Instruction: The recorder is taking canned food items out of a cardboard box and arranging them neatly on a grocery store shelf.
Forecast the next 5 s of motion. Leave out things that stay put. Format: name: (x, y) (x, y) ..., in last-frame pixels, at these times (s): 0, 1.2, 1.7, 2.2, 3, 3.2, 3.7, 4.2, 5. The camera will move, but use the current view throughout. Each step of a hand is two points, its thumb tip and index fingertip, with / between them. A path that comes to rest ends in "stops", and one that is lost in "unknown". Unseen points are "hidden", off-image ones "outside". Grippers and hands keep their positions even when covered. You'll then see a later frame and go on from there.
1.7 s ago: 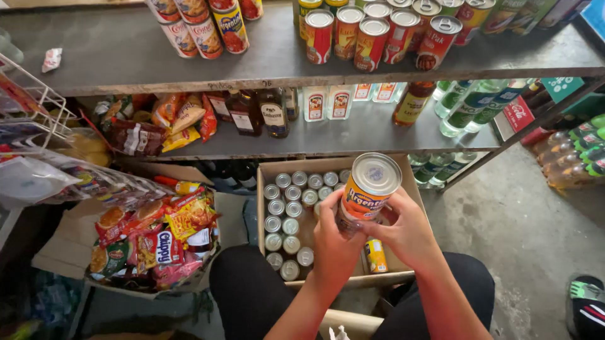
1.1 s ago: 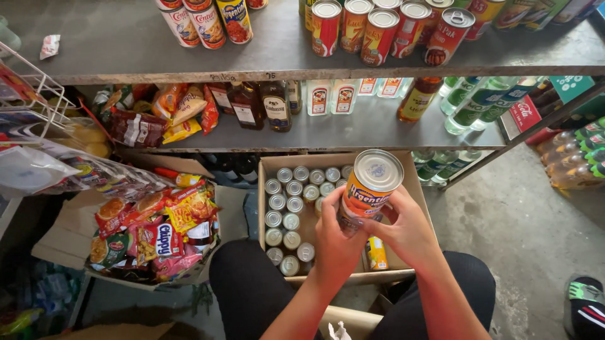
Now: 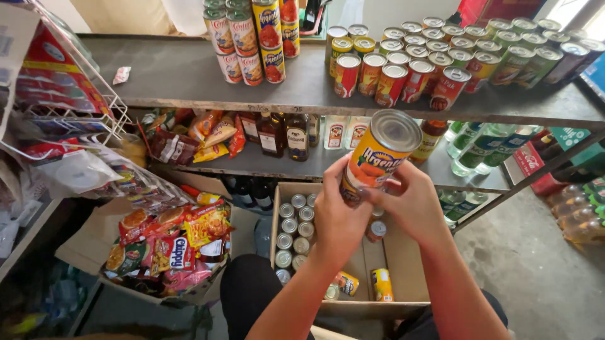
stacked pair of orange Argentina cans: (376, 159) (391, 206) (383, 202) (329, 30) (299, 19) (300, 22) (297, 19) (290, 15) (292, 18)
left hand: (372, 190)/(346, 157) (371, 215)/(352, 190) (376, 221)/(357, 198) (333, 75)/(311, 53) (313, 65)/(292, 53) (314, 74)/(287, 55) (306, 77)/(294, 81) (301, 73)/(293, 75) (298, 75)/(292, 76)
right hand: (365, 191)/(369, 163) (359, 218)/(371, 190) (366, 221)/(375, 199) (321, 77)/(334, 55) (300, 63)/(306, 47) (302, 66)/(306, 48) (300, 53)/(302, 37) (299, 53)/(300, 39) (295, 63)/(305, 45)

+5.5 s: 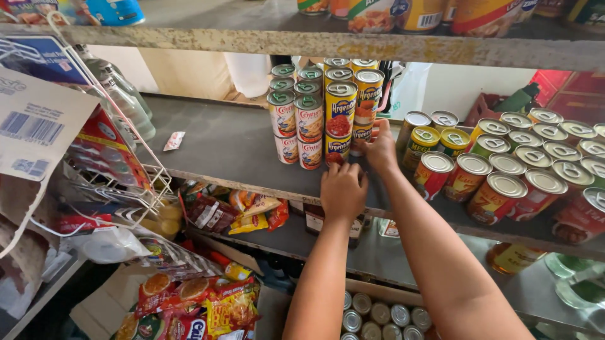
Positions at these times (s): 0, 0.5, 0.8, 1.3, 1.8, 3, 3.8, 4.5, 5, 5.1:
stacked pair of orange Argentina cans: (365, 111) (386, 138) stops
left hand: (365, 174)/(357, 174) (371, 181)/(363, 179) (377, 271)/(372, 250) outside outside outside outside outside outside outside
right hand: (355, 140)/(370, 125) (403, 242)/(413, 214) outside outside outside outside outside outside outside outside

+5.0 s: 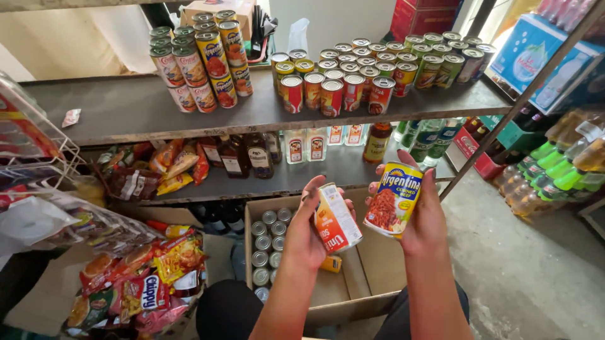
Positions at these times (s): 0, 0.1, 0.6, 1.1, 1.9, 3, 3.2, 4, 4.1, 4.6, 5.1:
yellow Argentina corned beef can: (393, 199) (393, 201) (358, 251) (346, 272) (342, 275) (348, 276) stops
red-orange Uni-Pak can: (335, 219) (335, 223) (332, 264) (324, 282) (323, 290) stops
left hand: (307, 187)/(324, 181) (317, 195)/(320, 181) (338, 267)/(327, 247) (327, 287)/(322, 273) (311, 281)/(306, 274) (307, 290)/(311, 280) (306, 296)/(309, 286) (308, 298)/(307, 277) (312, 296)/(308, 276) (288, 270)/(289, 260) (287, 278)/(290, 268)
right hand: (433, 171)/(400, 153) (428, 173)/(397, 157) (352, 250)/(362, 232) (340, 275)/(353, 257) (338, 282)/(349, 261) (343, 283)/(353, 265) stops

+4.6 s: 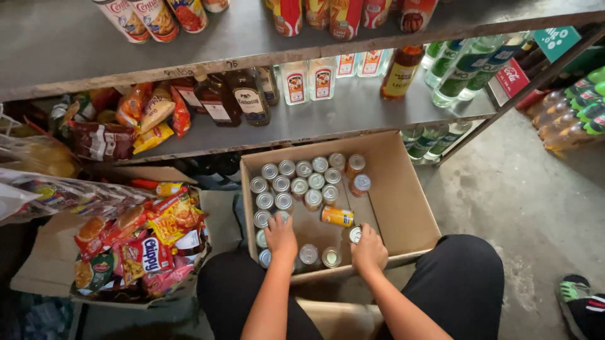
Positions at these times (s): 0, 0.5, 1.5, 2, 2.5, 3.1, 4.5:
yellow Argentina corned beef can: (356, 237) (356, 237) (352, 171) (363, 173) (353, 181) (348, 185) (323, 157)
yellow Argentina corned beef can: (281, 238) (281, 236) (318, 194) (317, 211) (325, 242) (324, 248) (310, 247)
left hand: (288, 228)/(289, 217) (288, 235)/(290, 224) (302, 176)/(315, 166) (317, 195)/(318, 183) (344, 219)/(339, 191) (347, 227)/(341, 199) (328, 210)/(318, 172)
right hand: (350, 243)/(362, 224) (351, 243)/(362, 224) (357, 168)/(359, 150) (387, 150)/(362, 144) (369, 172)/(354, 130) (370, 183)/(352, 131) (346, 173)/(340, 135)

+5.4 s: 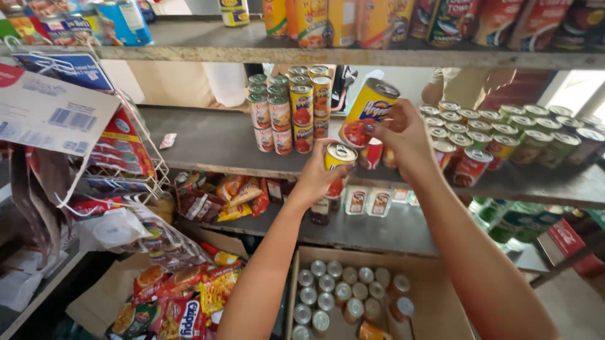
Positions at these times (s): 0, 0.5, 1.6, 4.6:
yellow Argentina corned beef can: (369, 113) (328, 112) (325, 130) (325, 130)
yellow Argentina corned beef can: (337, 170) (324, 150) (326, 152) (322, 144)
left hand: (351, 167)/(338, 143) (332, 147)/(323, 131) (311, 156)/(300, 141) unknown
right hand: (372, 129)/(383, 110) (337, 128)/(341, 111) (331, 154)/(340, 135) unknown

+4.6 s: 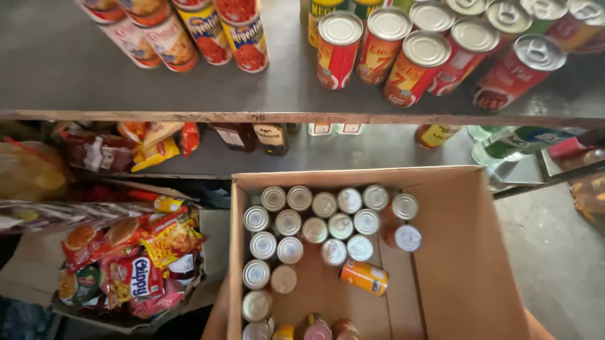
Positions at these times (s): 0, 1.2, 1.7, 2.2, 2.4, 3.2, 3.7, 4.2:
open cardboard box of cans: hidden (392, 245) (390, 266) (385, 313) (385, 330) stops
yellow Argentina corned beef can: (375, 197) (375, 197) (375, 197) (375, 197) (375, 197) (384, 219) (406, 221) (391, 260)

